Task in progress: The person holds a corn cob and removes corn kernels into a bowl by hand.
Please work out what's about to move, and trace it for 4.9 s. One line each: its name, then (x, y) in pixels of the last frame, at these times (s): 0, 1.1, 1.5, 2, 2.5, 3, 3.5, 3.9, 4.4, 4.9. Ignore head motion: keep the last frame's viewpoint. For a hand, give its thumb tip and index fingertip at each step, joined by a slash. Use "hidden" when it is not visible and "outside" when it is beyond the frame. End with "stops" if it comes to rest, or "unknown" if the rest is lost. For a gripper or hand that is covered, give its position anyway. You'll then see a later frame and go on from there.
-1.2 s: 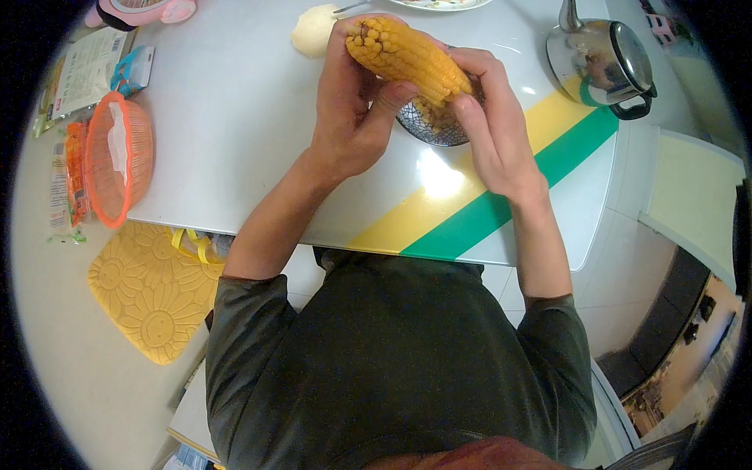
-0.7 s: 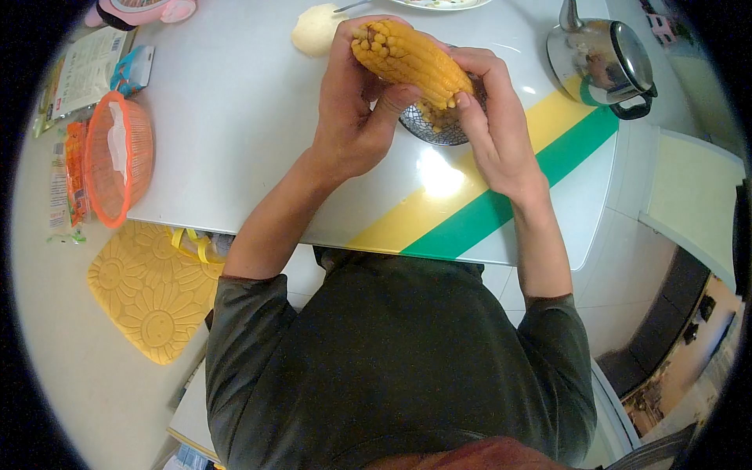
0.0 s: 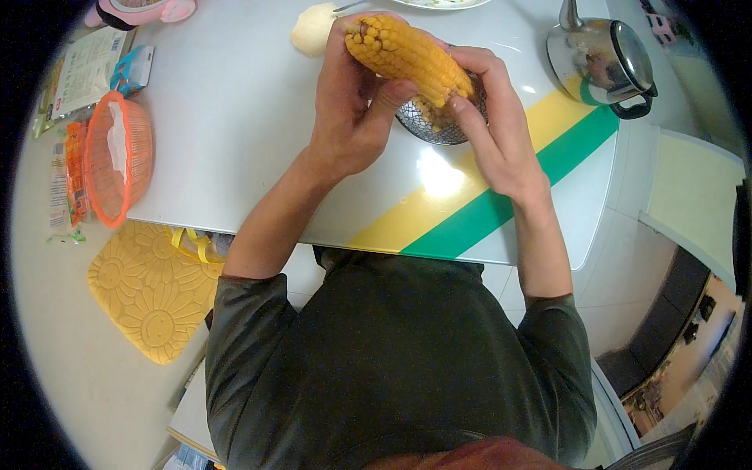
right hand: (457, 97)/(451, 56) (438, 98)/(454, 57) (440, 100)/(456, 60) (444, 98)/(455, 60) (449, 102)/(454, 60) (447, 94)/(455, 61) (455, 101)/(456, 61) (453, 93)/(454, 63) (447, 93)/(453, 61) (453, 95)/(455, 63)

